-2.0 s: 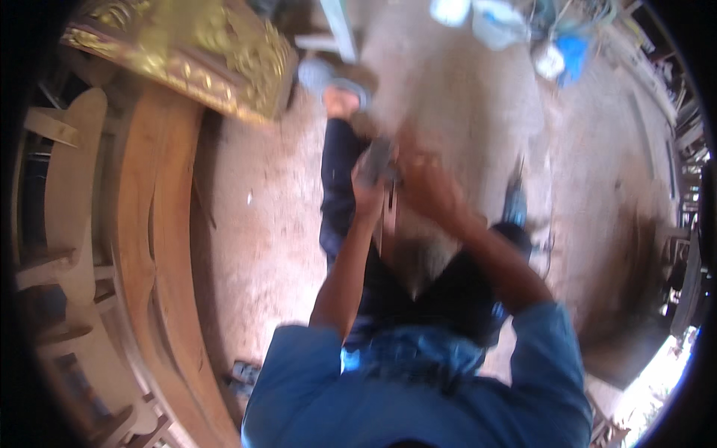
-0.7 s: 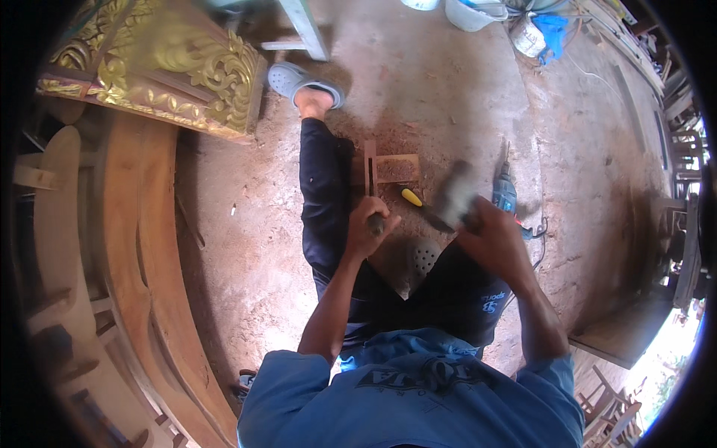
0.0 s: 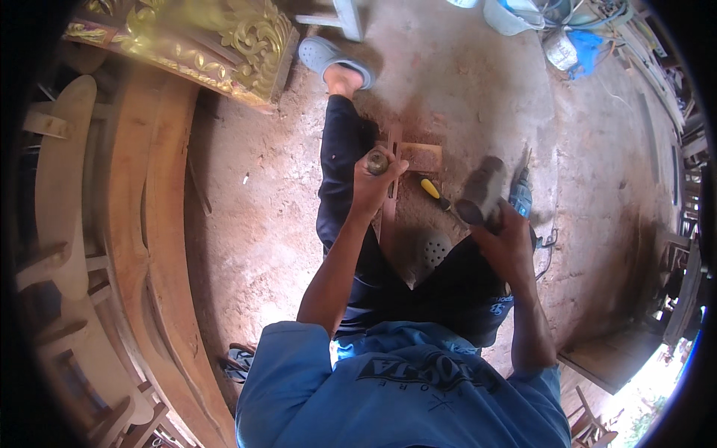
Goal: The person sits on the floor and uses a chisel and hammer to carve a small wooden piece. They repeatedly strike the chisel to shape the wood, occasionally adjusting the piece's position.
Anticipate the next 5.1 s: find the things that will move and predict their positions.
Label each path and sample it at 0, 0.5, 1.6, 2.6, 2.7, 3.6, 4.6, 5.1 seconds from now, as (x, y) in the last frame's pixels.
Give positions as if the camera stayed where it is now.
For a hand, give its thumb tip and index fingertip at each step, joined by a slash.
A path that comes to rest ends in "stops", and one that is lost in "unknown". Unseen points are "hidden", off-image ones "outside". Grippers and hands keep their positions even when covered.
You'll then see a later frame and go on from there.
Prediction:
short-handled steel sledge hammer: (483, 196) (414, 165) (371, 153) (412, 171) (410, 156) (402, 175) (526, 239) (527, 243)
wide chisel with wooden handle: (378, 165) hidden hidden hidden hidden hidden (349, 132) (368, 120)
left hand: (403, 160)/(394, 167) (398, 161)/(393, 148) (396, 179)/(395, 161) (396, 167)/(397, 160) (401, 156)/(401, 151) (408, 180)/(403, 158) (374, 119)/(357, 119) (392, 110)/(381, 112)
right hand: (475, 222)/(484, 206) (428, 202)/(427, 170) (409, 197)/(412, 161) (417, 203)/(437, 175) (410, 188)/(431, 164) (417, 202)/(427, 179) (509, 257)/(516, 252) (514, 264)/(518, 249)

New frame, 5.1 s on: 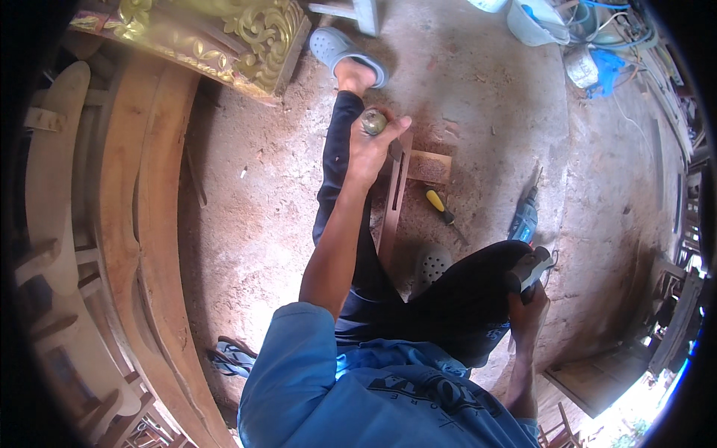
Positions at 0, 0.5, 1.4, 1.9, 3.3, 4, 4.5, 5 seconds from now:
short-handled steel sledge hammer: (530, 272) (529, 272) (523, 273) (521, 202) (411, 118) (440, 76) (498, 208) (518, 267)
wide chisel with wooden handle: (378, 128) (380, 133) (378, 134) (378, 135) hidden (398, 137) (401, 221) (354, 96)
left hand: (406, 119)/(393, 120) (408, 125)/(395, 126) (401, 123)/(389, 125) (402, 130)/(390, 127) (407, 136)/(403, 123) (422, 135)/(415, 121) (426, 218)/(416, 212) (372, 79)/(356, 78)
right hand: (514, 292)/(520, 277) (513, 294)/(518, 284) (511, 291)/(517, 283) (508, 231)/(520, 213) (431, 154)/(444, 138) (464, 145)/(478, 112) (499, 239)/(511, 220) (507, 285)/(516, 283)

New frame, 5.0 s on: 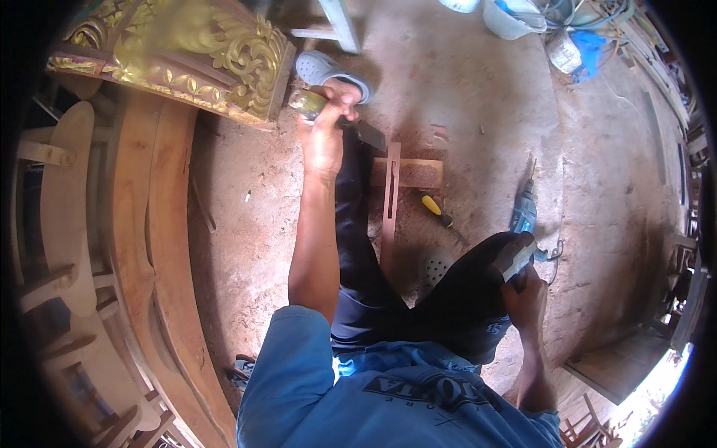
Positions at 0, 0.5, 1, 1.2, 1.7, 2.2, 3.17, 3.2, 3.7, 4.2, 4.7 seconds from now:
short-handled steel sledge hammer: (515, 260) (511, 260) (508, 262) (508, 262) (508, 261) (508, 261) (506, 265) (506, 266) (507, 261) (511, 231) (397, 105)
wide chisel with wooden handle: (334, 116) (361, 134) (370, 132) (370, 131) (371, 130) (369, 138) (366, 156) (366, 157) (369, 153) (373, 146) (371, 145)
left hand: (347, 98)/(333, 99) (381, 125)/(371, 123) (392, 122)/(382, 121) stops
right hand: (506, 279)/(515, 276) (500, 277)/(510, 276) (499, 276)/(510, 275) (499, 276)/(511, 276) (500, 277)/(510, 274) (500, 278)/(511, 276) (500, 281)/(510, 277) (500, 282)/(511, 278) (500, 279)/(511, 274) (504, 255)/(512, 242) (416, 153)/(422, 126)

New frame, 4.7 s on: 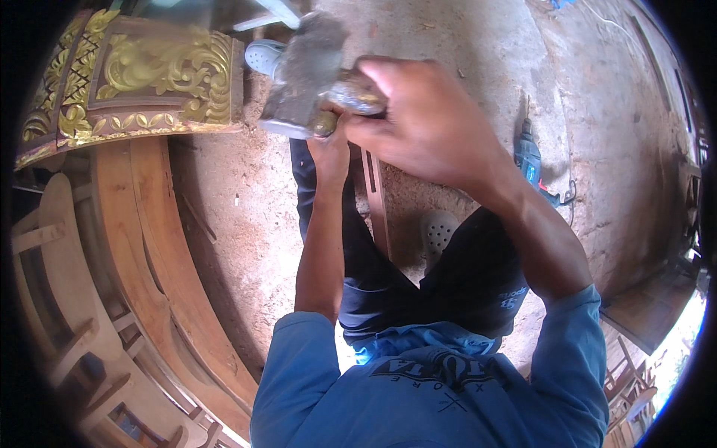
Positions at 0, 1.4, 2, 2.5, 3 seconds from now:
short-handled steel sledge hammer: (314, 78) (328, 119) (414, 95) (411, 107) (333, 92)
wide chisel with wooden handle: (326, 123) hidden (280, 154) (323, 126) (317, 125)
left hand: (355, 111)/(342, 99) (362, 120)/(353, 101) (289, 139)/(277, 145) (348, 111)/(338, 115) (342, 114)/(334, 107)
right hand: (349, 128)/(355, 91) (359, 134)/(367, 114) (423, 136)/(427, 125) (418, 147)/(421, 133) (359, 140)/(360, 106)

